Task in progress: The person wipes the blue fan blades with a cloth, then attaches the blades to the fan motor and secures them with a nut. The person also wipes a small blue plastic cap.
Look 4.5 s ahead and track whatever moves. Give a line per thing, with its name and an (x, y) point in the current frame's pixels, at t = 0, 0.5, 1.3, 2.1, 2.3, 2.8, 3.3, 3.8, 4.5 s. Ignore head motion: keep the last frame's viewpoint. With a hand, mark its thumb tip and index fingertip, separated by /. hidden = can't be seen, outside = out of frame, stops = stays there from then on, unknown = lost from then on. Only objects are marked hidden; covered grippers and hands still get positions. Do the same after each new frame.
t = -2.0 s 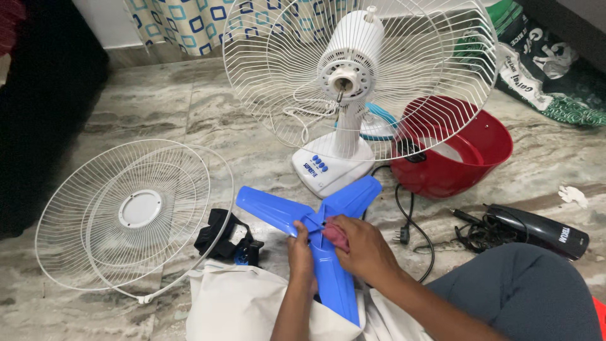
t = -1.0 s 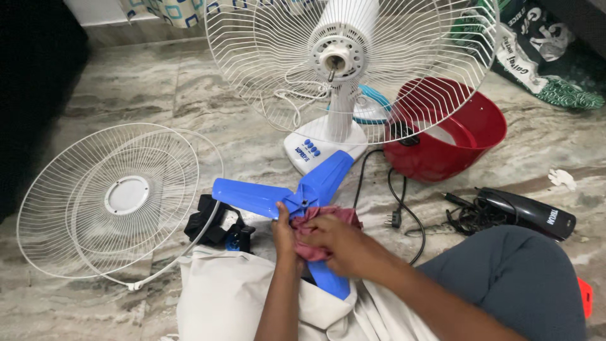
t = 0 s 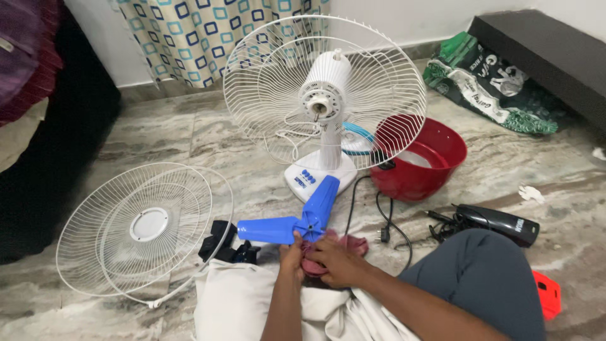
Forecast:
blue three-blade fan propeller: (311, 227) (308, 229) (314, 229) (313, 228) (313, 228) (315, 227) (315, 226) (320, 227) (328, 229)
pink-red cloth: (328, 254) (329, 252) (323, 256) (325, 258) (328, 243) (322, 231) (320, 234) (318, 224) (306, 226)
left hand: (298, 229)/(302, 228) (298, 231)/(299, 230) (302, 228)/(303, 228) (301, 229)/(301, 229) (302, 231)/(304, 231) (302, 231)/(303, 230) (303, 228)/(303, 228) (316, 235)/(316, 224) (328, 247)/(326, 238)
right hand: (325, 272)/(308, 249) (329, 264)/(310, 248) (328, 267)/(322, 257) (338, 271)/(321, 261) (341, 248)/(329, 236) (337, 244)/(323, 230) (329, 246)/(317, 230) (315, 241)/(306, 226) (314, 244)/(304, 239)

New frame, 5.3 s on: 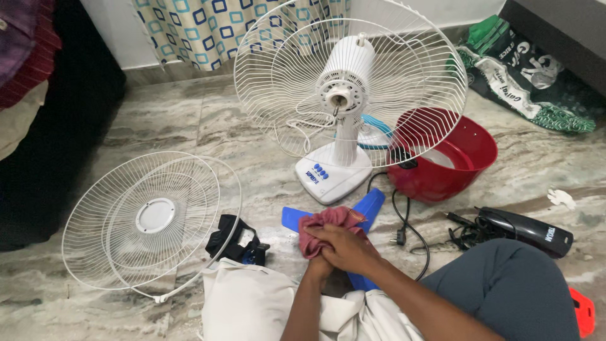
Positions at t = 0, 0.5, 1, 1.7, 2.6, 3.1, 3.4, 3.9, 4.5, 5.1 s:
blue three-blade fan propeller: (341, 228) (329, 225) (333, 224) (345, 228) (343, 229) (340, 227) (343, 227) (336, 222) (327, 218) (330, 222)
pink-red cloth: (324, 226) (334, 216) (346, 219) (363, 198) (359, 206) (357, 208) (359, 202) (348, 211) (348, 244) (337, 233)
left hand: (342, 244)/(339, 234) (327, 230)/(326, 227) (328, 231)/(328, 226) (335, 233)/(335, 228) (336, 234)/(333, 229) (334, 235)/(330, 227) (336, 235)/(334, 228) (329, 229)/(326, 225) (318, 228)/(316, 224) (326, 230)/(323, 225)
right hand: (326, 247)/(311, 227) (344, 229)/(332, 213) (356, 222)/(346, 208) (365, 200)/(364, 189) (366, 205)/(366, 189) (362, 214)/(355, 193) (366, 209)/(356, 188) (355, 221)/(344, 197) (341, 235)/(331, 224) (338, 243)/(330, 223)

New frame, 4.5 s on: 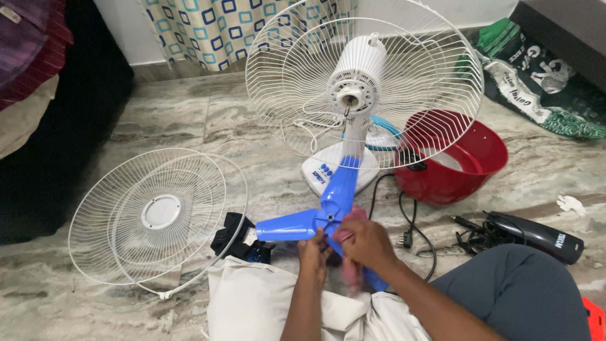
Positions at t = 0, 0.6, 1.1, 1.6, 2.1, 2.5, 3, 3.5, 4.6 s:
blue three-blade fan propeller: (330, 219) (334, 223) (329, 219) (328, 217) (316, 215) (315, 215) (329, 219) stops
pink-red cloth: (352, 246) (341, 234) (342, 226) (355, 232) (358, 237) (364, 234) (358, 219) (364, 236) (360, 239)
left hand: (321, 229)/(319, 226) (329, 231)/(326, 226) (323, 230)/(317, 226) (321, 228)/(314, 224) (312, 228)/(305, 223) (312, 228)/(305, 223) (323, 232)/(312, 225) (314, 229)/(308, 228) (322, 229)/(309, 222)
right hand: (345, 237)/(336, 225) (342, 245)/(334, 225) (349, 239)/(341, 218) (344, 242)/(335, 233) (352, 251)/(346, 244) (345, 247)/(335, 237) (355, 228)/(349, 212) (356, 214)/(366, 201) (347, 224)/(344, 216)

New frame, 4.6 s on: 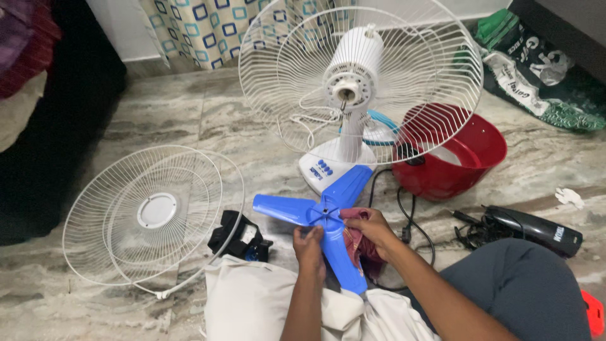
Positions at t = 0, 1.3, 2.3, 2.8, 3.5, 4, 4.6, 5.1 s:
blue three-blade fan propeller: (326, 213) (349, 171) (337, 110) (338, 111) (340, 108) (340, 108) (344, 110) (349, 119)
pink-red cloth: (360, 237) (371, 224) (365, 164) (364, 162) (358, 160) (356, 156) (358, 161) (369, 163)
left hand: (321, 227)/(308, 219) (340, 172)/(302, 161) (350, 120)/(306, 101) (339, 118)/(307, 100) (338, 120)/(311, 112) (340, 116)/(323, 117) (337, 117)/(316, 108) (346, 129)/(341, 120)
right hand: (347, 222)/(343, 214) (366, 186)/(373, 176) (364, 109)/(366, 115) (365, 109)/(365, 117) (353, 108)/(363, 117) (349, 115)/(364, 113) (360, 115)/(368, 106) (362, 126)/(367, 115)

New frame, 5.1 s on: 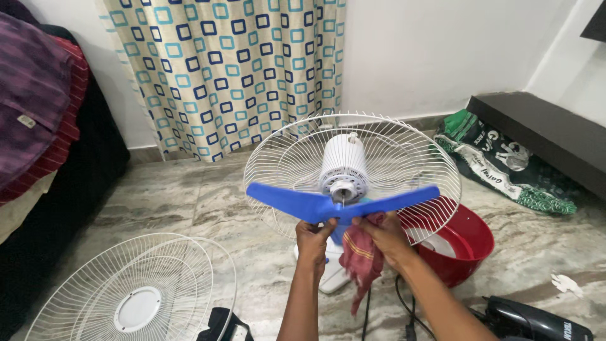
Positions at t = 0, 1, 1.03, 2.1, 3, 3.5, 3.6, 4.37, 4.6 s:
blue three-blade fan propeller: (339, 211) (340, 213) (340, 213) (342, 200) (340, 203) (342, 200) (341, 198) (335, 205) (335, 205)
pink-red cloth: (362, 256) (364, 254) (363, 254) (368, 244) (368, 246) (367, 246) (365, 251) outside outside
left hand: (337, 220)/(331, 211) (340, 220)/(335, 206) (340, 220)/(335, 205) (341, 204)/(330, 197) (336, 206)/(312, 223) (346, 206)/(343, 203) (346, 207)/(342, 202) (306, 323)/(296, 302) (302, 337)/(296, 318)
right hand: (353, 219)/(356, 207) (355, 222)/(354, 210) (355, 222)/(355, 210) (353, 207)/(361, 201) (360, 209)/(374, 206) (359, 215)/(369, 210) (354, 221)/(362, 216) (325, 330)/(326, 317) (322, 338)/(322, 324)

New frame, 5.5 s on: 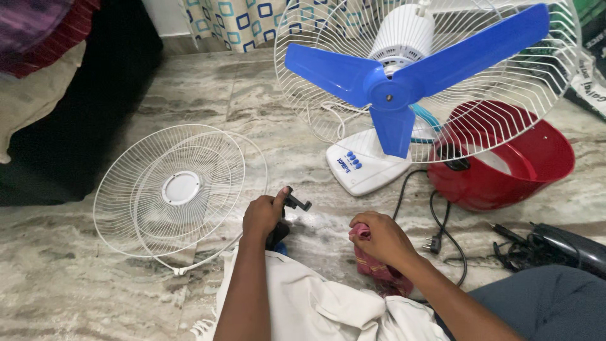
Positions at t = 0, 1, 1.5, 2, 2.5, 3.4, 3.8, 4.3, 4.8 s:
pink-red cloth: (374, 259) (376, 260) (375, 262) (378, 262) (374, 262) (374, 263) (374, 265) (406, 240) (386, 233)
black strap with phone clamp: (284, 213) (270, 214) (273, 215) (275, 203) (257, 196) (272, 211) (270, 218) stops
small blue plastic cap: (280, 249) (280, 249) (280, 249) (280, 249) (280, 249) (280, 249) (317, 229) (362, 205) (356, 201)
left hand: (287, 188)/(279, 212) (272, 208)/(252, 187) (275, 214)/(267, 194) (273, 210)/(266, 182) (254, 191)/(237, 171) (291, 245)/(277, 228) (292, 248)/(285, 233) (341, 203)/(352, 188) (336, 200)/(356, 193)
right hand: (352, 238)/(353, 226) (351, 240)/(353, 228) (353, 242)/(353, 231) (354, 242)/(355, 231) (350, 243)/(351, 230) (351, 244)/(352, 231) (351, 246)/(351, 233) (409, 207)/(404, 202) (392, 223)/(390, 193)

